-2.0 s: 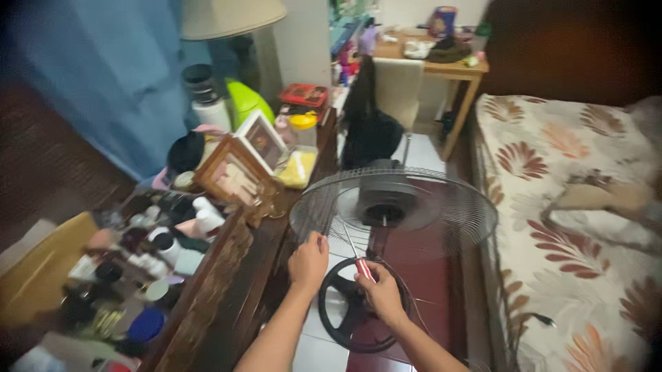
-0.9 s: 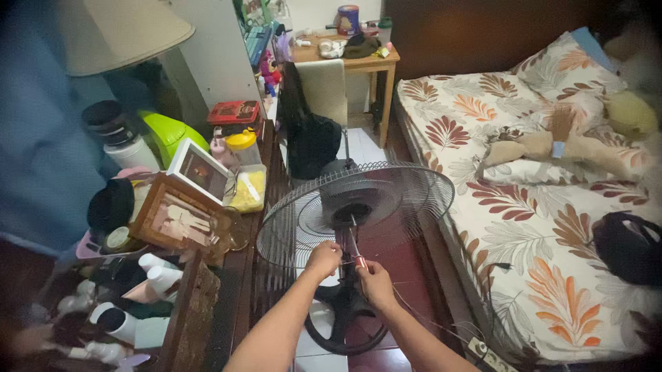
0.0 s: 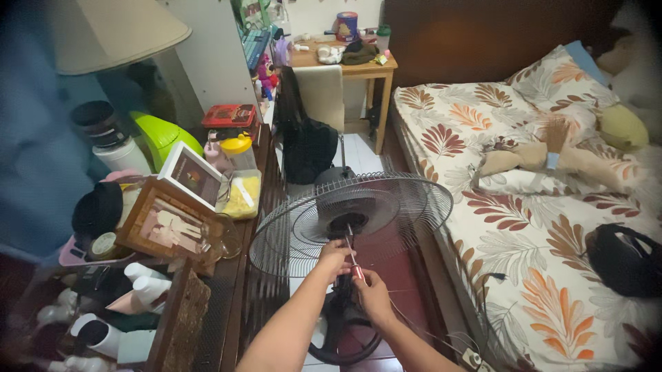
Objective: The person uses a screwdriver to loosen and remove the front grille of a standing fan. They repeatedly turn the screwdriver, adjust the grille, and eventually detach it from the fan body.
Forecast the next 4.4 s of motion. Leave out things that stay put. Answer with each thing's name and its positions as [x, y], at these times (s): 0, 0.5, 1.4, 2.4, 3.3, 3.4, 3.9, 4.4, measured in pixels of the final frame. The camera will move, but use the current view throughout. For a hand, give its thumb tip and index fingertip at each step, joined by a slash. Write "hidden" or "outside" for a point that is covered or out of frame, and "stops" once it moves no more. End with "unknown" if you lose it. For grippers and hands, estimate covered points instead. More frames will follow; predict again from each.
screwdriver with stars-and-stripes handle: [357, 272] [342, 269] [338, 269] [334, 275] [333, 269] [331, 274] stops
left hand: [352, 250]/[350, 244] [331, 240]/[330, 235] [329, 240]/[329, 235] [330, 243]/[337, 246] [335, 245]/[337, 249] [332, 245]/[336, 247] [330, 243]/[336, 245] [329, 238]/[334, 242]
right hand: [355, 277]/[355, 273] [341, 276]/[341, 271] [337, 273]/[334, 268] [342, 270]/[333, 269] [326, 271]/[326, 284] [342, 269]/[327, 276] [339, 269]/[323, 276] [336, 267]/[321, 271]

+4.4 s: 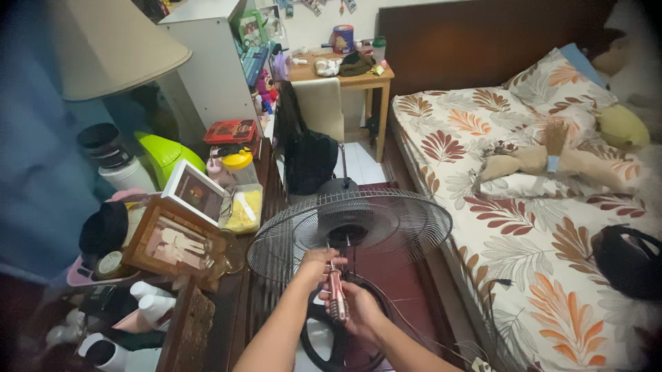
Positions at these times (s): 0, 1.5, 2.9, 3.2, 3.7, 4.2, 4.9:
screwdriver with stars-and-stripes handle: [336, 286] [338, 288] [341, 288] [345, 293] [342, 308] [307, 344] outside
left hand: [333, 250]/[338, 253] [327, 247]/[335, 246] [328, 239]/[332, 242] [327, 240]/[328, 242] [317, 258]/[321, 258] [267, 302]/[274, 304] [206, 370]/outside
right hand: [342, 279]/[327, 284] [341, 276]/[335, 280] [331, 285]/[341, 281] [336, 295]/[345, 290] [334, 307]/[341, 302] [298, 348]/[304, 339] outside/[276, 371]

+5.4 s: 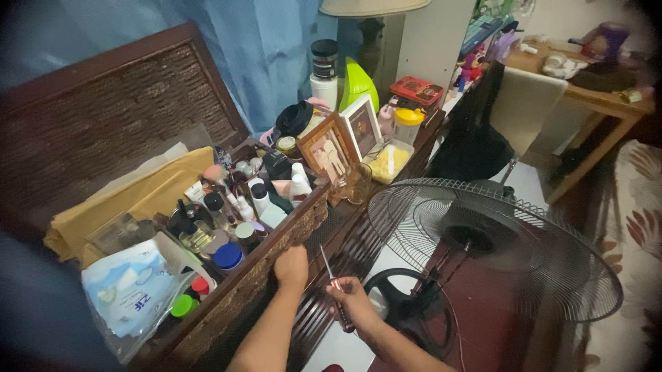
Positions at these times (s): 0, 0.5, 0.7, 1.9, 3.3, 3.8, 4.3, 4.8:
screwdriver with stars-and-stripes handle: [337, 288] [334, 291] [337, 290] [437, 295] [438, 286] stops
left hand: [298, 253]/[298, 259] [293, 251]/[291, 263] [307, 253]/[303, 260] [446, 268]/[449, 259] [448, 264]/[450, 253] stops
right hand: [329, 288]/[337, 285] [326, 291]/[333, 288] [330, 292]/[337, 289] [431, 294]/[438, 292] [438, 286]/[439, 281] [437, 284]/[437, 279] [437, 285]/[438, 281] [431, 283]/[439, 281]

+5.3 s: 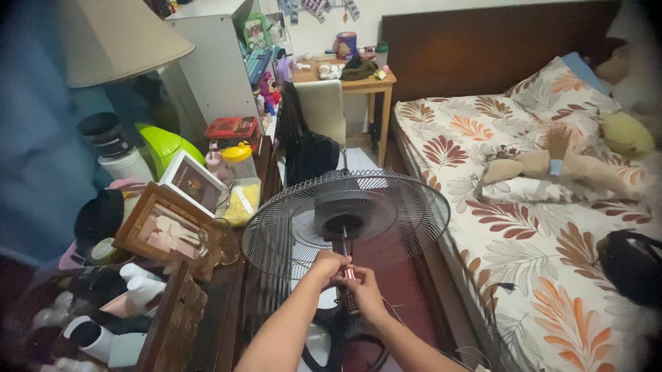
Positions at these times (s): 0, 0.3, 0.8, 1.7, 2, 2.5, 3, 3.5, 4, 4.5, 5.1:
screwdriver with stars-and-stripes handle: [349, 276] [350, 278] [355, 278] [356, 276] [354, 279] [355, 281] [356, 277] [358, 279] [348, 288] stops
left hand: [349, 257]/[349, 261] [347, 255]/[350, 259] [351, 255]/[355, 257] [353, 255]/[355, 259] [351, 253]/[357, 255] [352, 251]/[355, 254] [345, 240]/[352, 240] [348, 235]/[352, 238] [344, 236]/[346, 238] [346, 238]/[346, 238] [349, 267]/[347, 263]
right hand: [347, 277]/[352, 268] [352, 276]/[343, 282] [358, 272]/[349, 279] [348, 276]/[350, 285] [362, 275]/[351, 283] [359, 271]/[352, 281] [353, 269]/[351, 278] [360, 273]/[355, 270] [410, 227]/[415, 231] [412, 186]/[388, 194] [417, 190]/[396, 196]

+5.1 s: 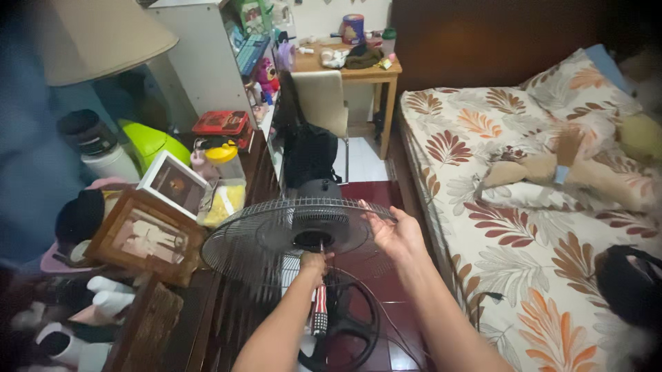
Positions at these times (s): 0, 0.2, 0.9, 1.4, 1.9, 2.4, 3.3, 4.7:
left hand: [327, 274]/[326, 269] [330, 269]/[333, 270] [321, 256]/[324, 258] [319, 254]/[318, 251] [318, 254]/[315, 249] [316, 255]/[313, 250] [314, 252]/[320, 254] [319, 252]/[321, 255]
right hand: [392, 207]/[371, 211] [393, 207]/[374, 215] [399, 208]/[379, 217] [409, 219]/[388, 222] [408, 220]/[390, 224] [408, 218]/[390, 221] [408, 221]/[388, 226] [409, 221]/[388, 227]

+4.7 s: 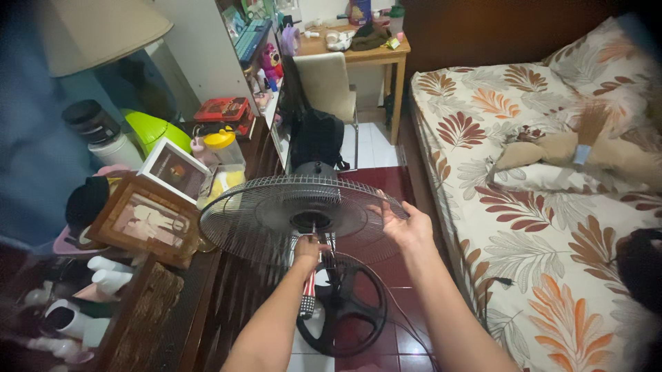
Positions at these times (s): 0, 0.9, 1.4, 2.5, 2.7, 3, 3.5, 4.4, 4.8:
screwdriver with stars-and-stripes handle: [309, 285] [316, 287] [320, 282] [308, 285] [304, 288] [298, 281] [286, 278] [280, 283] [287, 286]
right hand: [403, 203]/[383, 209] [404, 203]/[386, 208] [404, 203]/[381, 209] [400, 202]/[378, 209] [403, 199]/[381, 206] [405, 198]/[380, 203] [390, 196]/[373, 200] [337, 191]/[334, 191] [329, 232]/[327, 235]

